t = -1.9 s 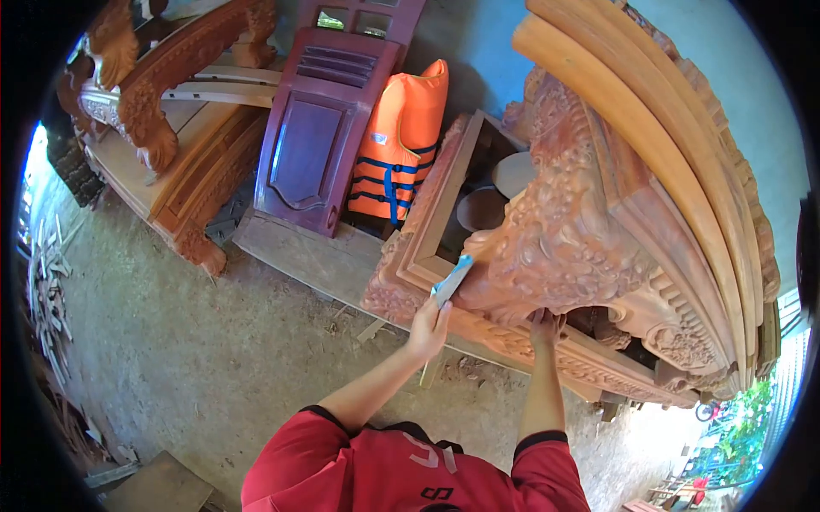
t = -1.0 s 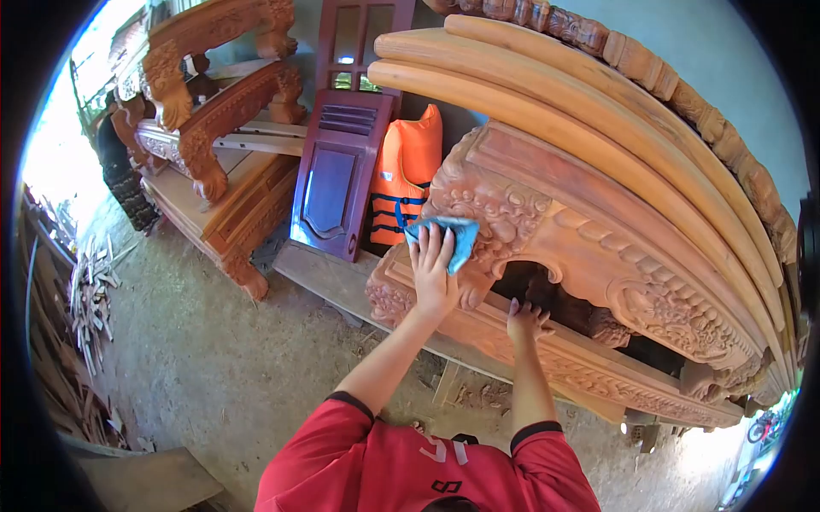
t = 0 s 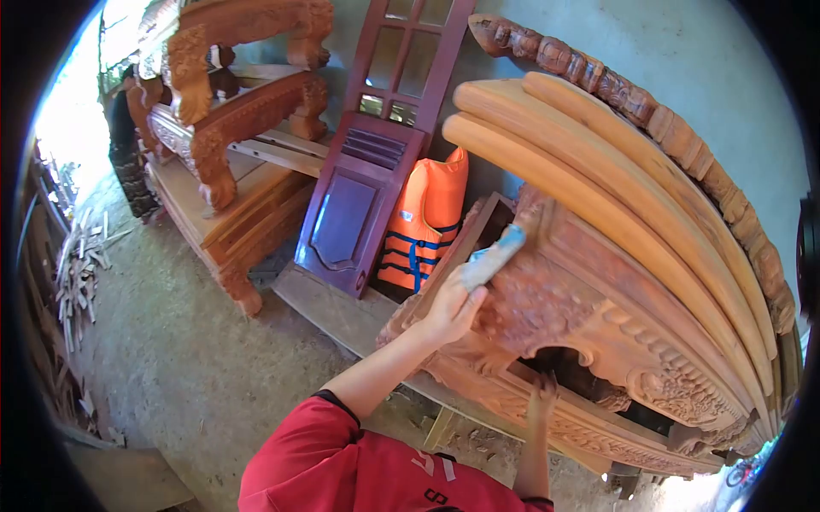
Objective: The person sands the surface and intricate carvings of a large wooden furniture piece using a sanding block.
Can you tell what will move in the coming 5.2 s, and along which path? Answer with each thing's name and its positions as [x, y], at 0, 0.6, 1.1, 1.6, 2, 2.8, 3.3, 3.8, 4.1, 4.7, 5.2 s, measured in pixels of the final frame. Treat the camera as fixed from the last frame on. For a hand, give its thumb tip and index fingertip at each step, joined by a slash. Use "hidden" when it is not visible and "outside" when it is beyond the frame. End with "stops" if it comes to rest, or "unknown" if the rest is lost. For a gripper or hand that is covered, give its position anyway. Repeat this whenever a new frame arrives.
folded blue sandpaper: [493, 259] [513, 211] [528, 178] [518, 213] [497, 232] [450, 287] [411, 356] [393, 364] [403, 313] [428, 290] [447, 286]
left hand: [486, 291]/[499, 258] [502, 228]/[521, 205] [523, 194]/[534, 183] [501, 230]/[519, 217] [475, 244]/[486, 234] [442, 307]/[451, 300] [392, 360]/[406, 352] [372, 377]/[387, 370] [384, 286]/[377, 256] [391, 321]/[420, 290] [391, 325]/[423, 299]
right hand: [537, 380]/[543, 373] [575, 313]/[612, 295] [564, 293]/[591, 277] [562, 291]/[595, 280] [559, 285]/[595, 275] [564, 290]/[593, 279] [499, 310]/[530, 296] [383, 388]/[391, 367] [401, 348]/[402, 331] [415, 302]/[422, 299] [421, 290]/[436, 284]

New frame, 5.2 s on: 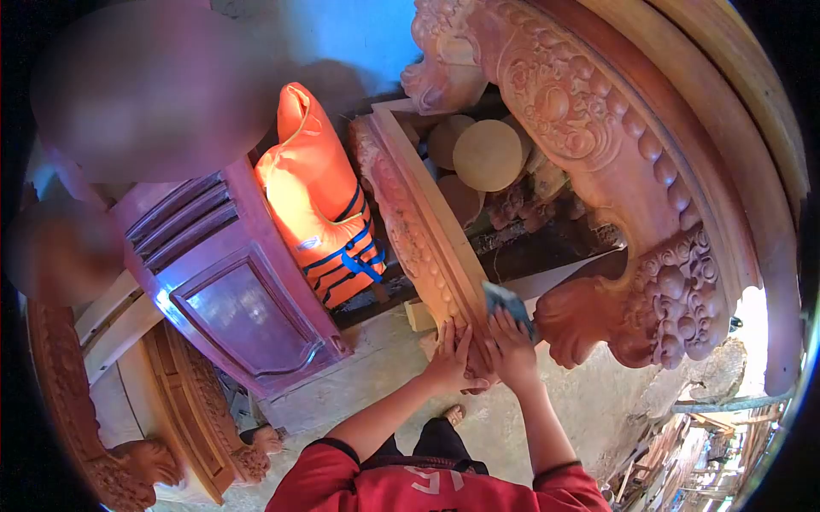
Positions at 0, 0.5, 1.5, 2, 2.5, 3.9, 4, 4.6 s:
folded blue sandpaper: [509, 308] [488, 292] [468, 266] [438, 213] [413, 162] [411, 213] [416, 244] [417, 305]
left hand: [486, 386]/[467, 326] [483, 387]/[465, 326] [482, 389]/[467, 328] [461, 348]/[428, 299] [428, 223]/[407, 199] [421, 246]/[396, 210] [419, 269]/[390, 219] [423, 347]/[421, 323]
right hand: [489, 341]/[493, 316] [477, 326]/[472, 301] [463, 296]/[455, 275] [434, 240]/[428, 220] [414, 184]/[411, 173] [414, 237]/[411, 225] [421, 260]/[419, 250] [484, 330]/[491, 303]

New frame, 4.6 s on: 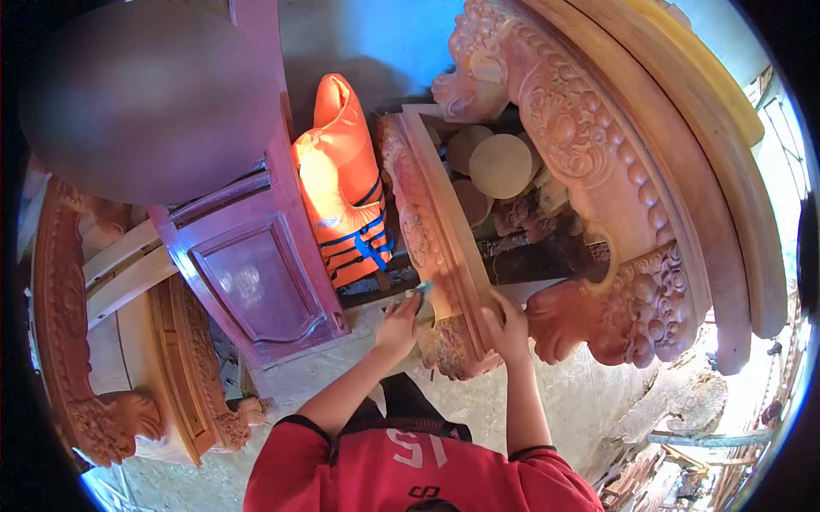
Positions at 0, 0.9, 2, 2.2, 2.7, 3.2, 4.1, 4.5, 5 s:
folded blue sandpaper: [422, 289] [467, 324] [437, 229] [440, 240] [423, 206] [401, 164] [405, 204] [440, 288] [441, 332]
left hand: [422, 328]/[422, 307] [469, 347]/[474, 324] [447, 252]/[442, 232] [446, 261]/[442, 241] [436, 223]/[429, 206] [411, 177]/[404, 164] [414, 222]/[406, 209] [442, 309]/[438, 288] [444, 353]/[438, 329]

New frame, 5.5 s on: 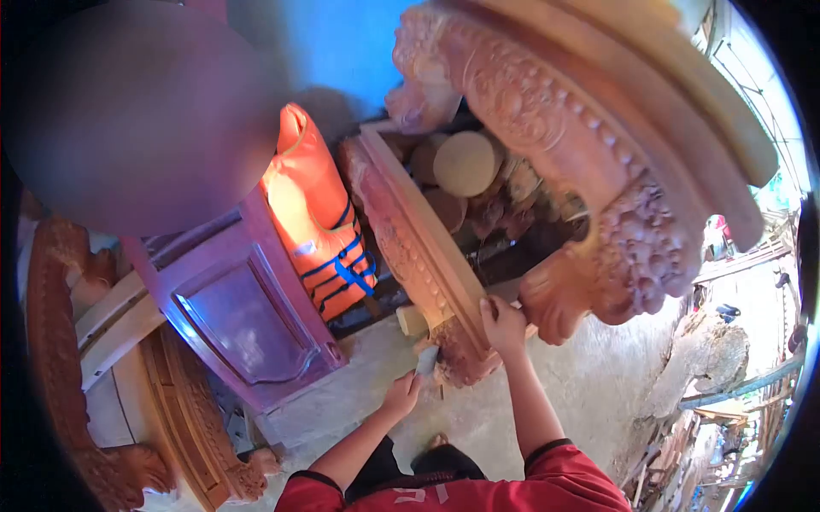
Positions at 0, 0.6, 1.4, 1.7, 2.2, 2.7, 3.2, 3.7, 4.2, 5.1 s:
folded blue sandpaper: [427, 361] [538, 386] [646, 397] [707, 299] [689, 212] [706, 198] [734, 170] [732, 166] [733, 148] [737, 142]
left hand: [421, 376]/[419, 373] [527, 459]/[526, 450] [641, 363]/[649, 337] [669, 300]/[657, 255] [639, 311]/[607, 264] [637, 309]/[598, 282] [736, 263]/[753, 249] [704, 246]/[713, 224] [695, 265]/[703, 243] [694, 260]/[697, 243]
right hand: [484, 302]/[489, 298] [541, 483]/[538, 440] [645, 410]/[640, 406] [699, 316]/[701, 302] [681, 238]/[692, 222] [698, 216]/[702, 202] [726, 180]/[727, 169] [728, 175]/[724, 165] [731, 158]/[728, 145] [738, 163]/[732, 149]

